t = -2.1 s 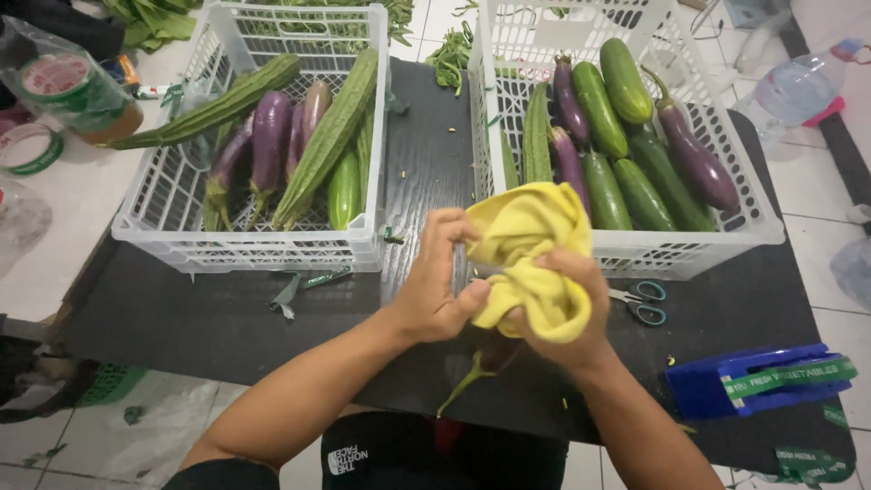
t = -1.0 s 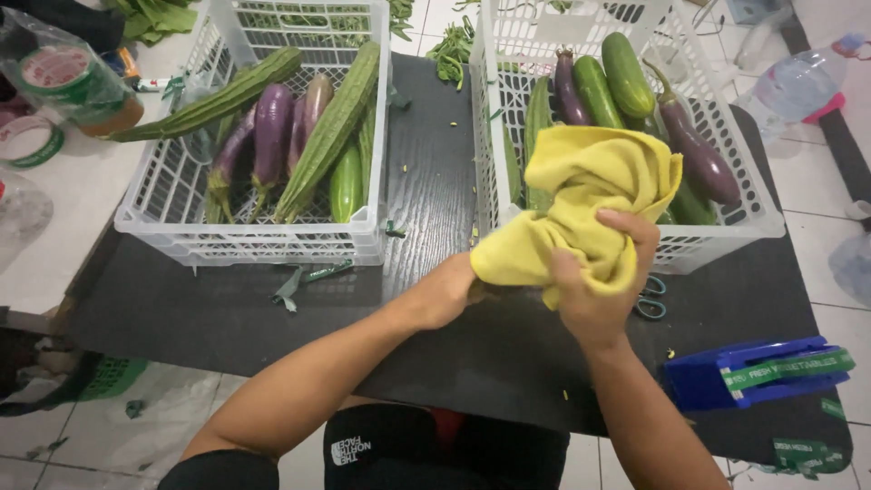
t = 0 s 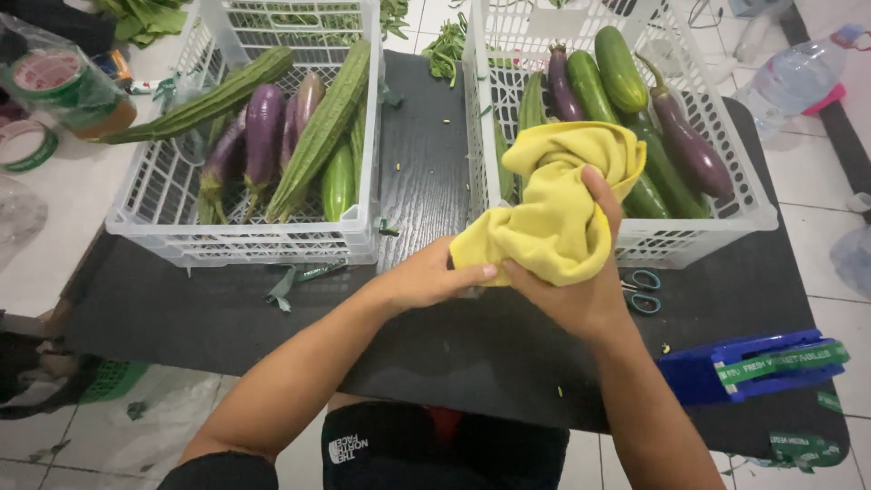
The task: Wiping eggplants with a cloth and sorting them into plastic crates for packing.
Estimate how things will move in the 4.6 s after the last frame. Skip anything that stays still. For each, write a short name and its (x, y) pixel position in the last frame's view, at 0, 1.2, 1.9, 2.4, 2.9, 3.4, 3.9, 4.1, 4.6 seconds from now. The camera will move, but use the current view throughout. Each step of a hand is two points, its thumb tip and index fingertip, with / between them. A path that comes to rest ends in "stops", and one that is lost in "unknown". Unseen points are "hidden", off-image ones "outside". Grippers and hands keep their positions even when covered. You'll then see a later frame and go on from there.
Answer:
yellow cloth: (558, 207) (543, 227) (524, 241) (529, 259) (551, 245) (541, 242) (547, 245) (531, 246) (499, 245)
long-stemmed purple eggplant: hidden hidden hidden hidden hidden (489, 284) (492, 284) (467, 278) (464, 286)
left hand: (499, 268)/(498, 270) (494, 265)/(502, 279) (488, 286)/(473, 318) (509, 297)/(491, 321) (513, 288)/(514, 287) (502, 305)/(508, 269) (507, 319)/(506, 264) (484, 306)/(491, 267) (479, 333)/(472, 298)
right hand: (509, 267)/(599, 169) (484, 282)/(577, 206) (486, 290)/(524, 230) (516, 287)/(538, 256) (533, 270)/(561, 245) (551, 251)/(556, 237) (588, 233)/(576, 232) (557, 254)/(552, 232) (480, 275)/(489, 245)

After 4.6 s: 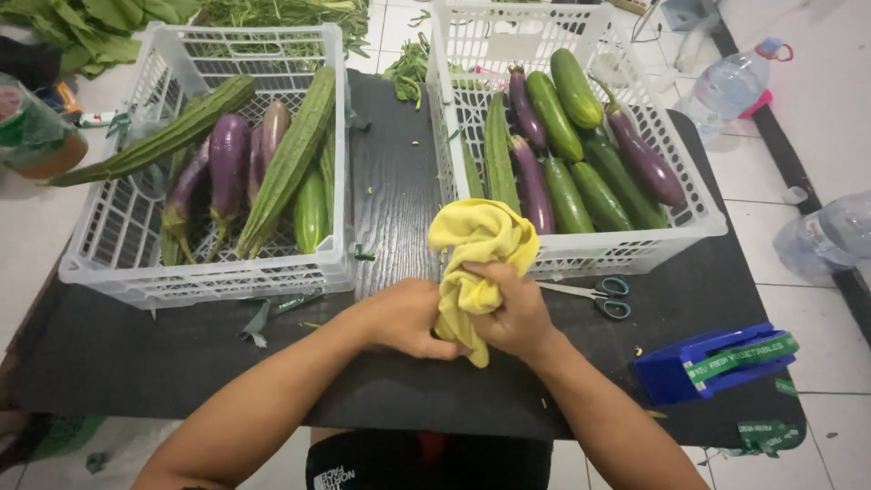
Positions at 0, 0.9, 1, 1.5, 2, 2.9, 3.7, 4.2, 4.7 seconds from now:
yellow cloth: (479, 265) (459, 239) (437, 225) (458, 227) (430, 244) (438, 292) (435, 305) (430, 325) (426, 321)
long-stemmed purple eggplant: (447, 308) (442, 323) (439, 309) (474, 306) (475, 309) (481, 283) (465, 293) (471, 300) (464, 295)
left hand: (466, 354)/(456, 319) (428, 278)/(442, 243) (423, 273)/(436, 233) (439, 284)/(462, 242) (375, 250)/(378, 194) (414, 327)/(452, 267) (447, 314)/(433, 326) (445, 306)/(447, 336) (445, 297)/(427, 320)
right hand: (462, 297)/(469, 266) (424, 361)/(437, 271) (426, 332)/(437, 269) (447, 299)/(479, 248) (441, 319)/(455, 271) (501, 300)/(495, 248) (471, 305)/(471, 259) (494, 297)/(510, 258) (469, 310)/(491, 272)

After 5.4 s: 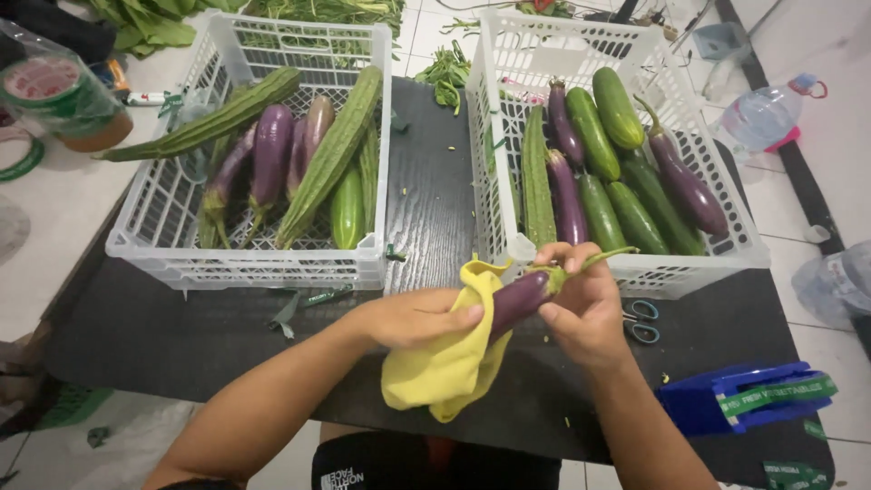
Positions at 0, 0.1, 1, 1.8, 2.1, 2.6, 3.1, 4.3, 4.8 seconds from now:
yellow cloth: (444, 354) (447, 354) (440, 302) (461, 326) (431, 275) (430, 278) (425, 275) (421, 252) (454, 315)
long-stemmed purple eggplant: (512, 305) (505, 311) (448, 275) (458, 263) (432, 249) (410, 221) (408, 225) (445, 285) (469, 279)
left hand: (487, 306)/(478, 342) (490, 306)/(488, 339) (452, 274)/(465, 267) (471, 281)/(475, 266) (431, 246)/(435, 241) (405, 217)/(411, 212) (408, 227)/(419, 211) (366, 227)/(413, 205) (481, 296)/(479, 315)
right hand: (533, 310)/(567, 274) (519, 323)/(550, 284) (445, 340)/(461, 262) (472, 354)/(470, 340) (466, 319)/(479, 274) (497, 382)/(505, 362) outside (461, 340)/(464, 322) (476, 346)/(471, 352)

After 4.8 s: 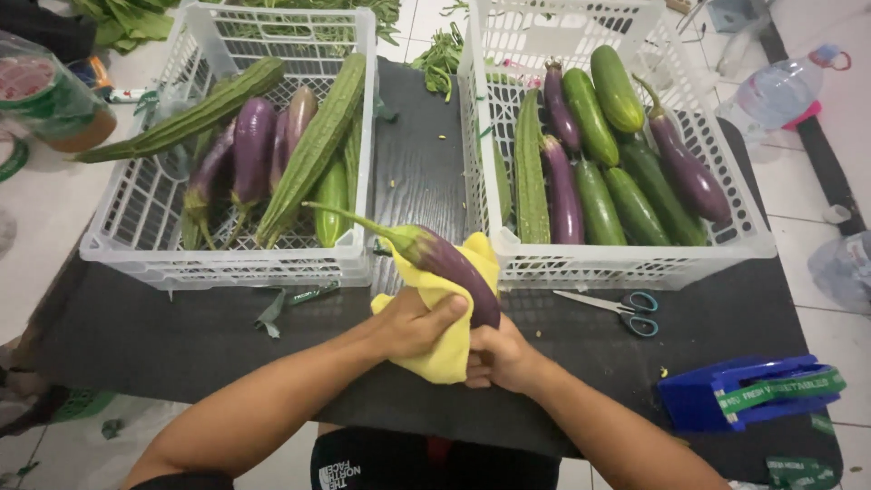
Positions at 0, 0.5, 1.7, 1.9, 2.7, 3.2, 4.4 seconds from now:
yellow cloth: (440, 313) (436, 309) (412, 276) (426, 287) (442, 298) (423, 296) (448, 312)
long-stemmed purple eggplant: (456, 275) (459, 269) (449, 285) (460, 284) (431, 275) (400, 261) (429, 248)
left hand: (467, 293)/(466, 312) (460, 293)/(473, 276) (416, 250)/(422, 233) (450, 264)/(449, 252) (461, 320)/(471, 283) (421, 327)/(427, 288) (435, 276)/(452, 268)
right hand: (464, 344)/(459, 350) (467, 336)/(450, 336) (467, 299)/(450, 267) (495, 288)/(465, 275) (500, 271)/(470, 303) (447, 320)/(457, 291) (471, 314)/(491, 260)

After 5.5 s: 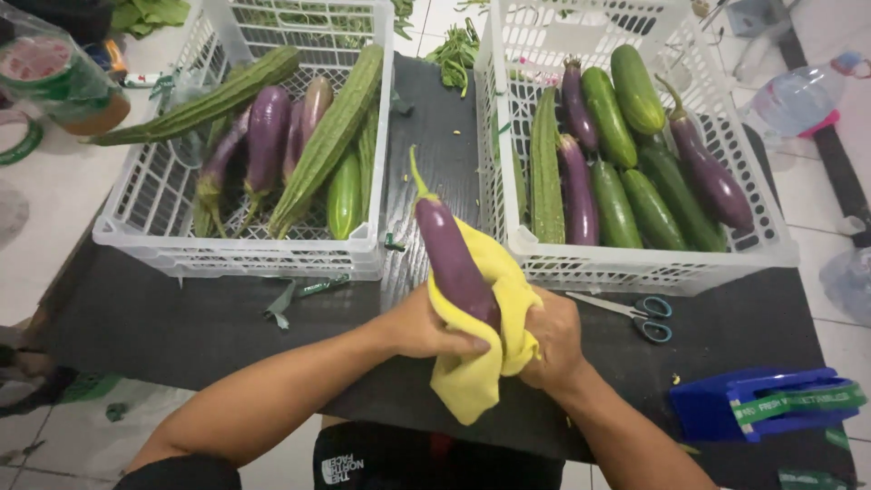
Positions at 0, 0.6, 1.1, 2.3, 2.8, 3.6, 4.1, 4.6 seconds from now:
yellow cloth: (483, 329) (480, 332) (473, 308) (470, 338) (437, 304) (435, 293) (445, 306) (426, 315)
long-stemmed purple eggplant: (455, 265) (447, 261) (445, 249) (533, 309) (507, 309) (487, 298) (503, 323) (491, 299)
left hand: (486, 351)/(496, 292) (478, 322)/(500, 276) (480, 314)/(490, 258) (503, 352)/(493, 307) (466, 263)/(458, 251) (448, 222)/(451, 223) (471, 261)/(470, 268) (458, 229)/(473, 238)
right hand: (495, 334)/(506, 337) (500, 323)/(491, 330) (515, 279)/(507, 299) (552, 304)/(554, 295) (575, 262)/(530, 303) (470, 316)/(484, 254) (492, 284)/(462, 307) (464, 311)/(484, 262)

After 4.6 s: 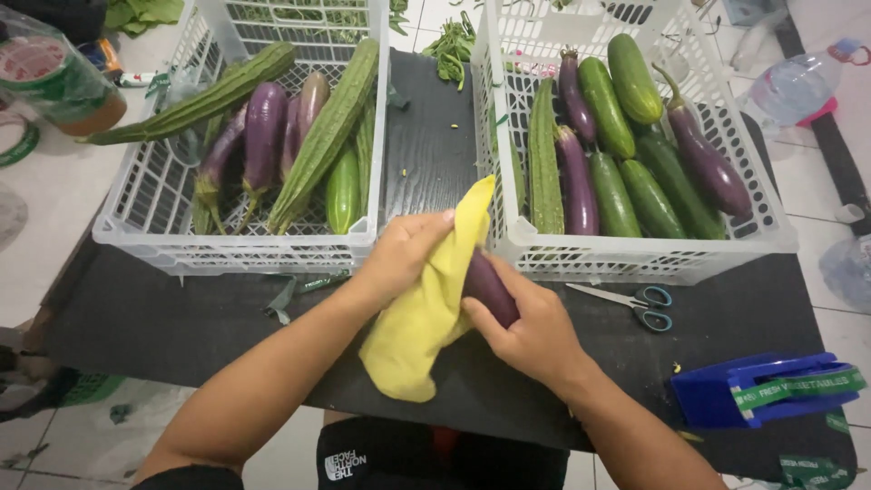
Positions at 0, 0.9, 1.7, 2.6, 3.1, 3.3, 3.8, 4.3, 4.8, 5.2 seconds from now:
yellow cloth: (425, 306) (431, 307) (467, 295) (447, 308) (472, 294) (475, 299) (419, 323) (456, 294) (445, 292) (431, 287)
long-stemmed purple eggplant: (489, 289) (487, 309) (511, 337) (501, 329) (510, 341) (504, 355) (490, 342) (490, 360) (481, 332) (472, 337)
left hand: (455, 219)/(470, 229) (470, 236)/(477, 233) (466, 286)/(477, 257) (466, 271)/(475, 267) (478, 312)/(478, 255) (480, 299)/(474, 258) (460, 284)/(436, 295) (433, 299)/(431, 261) (447, 242)/(460, 250) (423, 231)/(437, 241)
right hand: (462, 301)/(481, 252) (463, 311)/(480, 304) (485, 305)/(475, 315) (467, 334)/(472, 315) (496, 294)/(475, 311) (490, 288)/(468, 328) (463, 335)/(485, 334) (464, 319)/(464, 349) (490, 316)/(480, 317) (483, 311)/(469, 367)

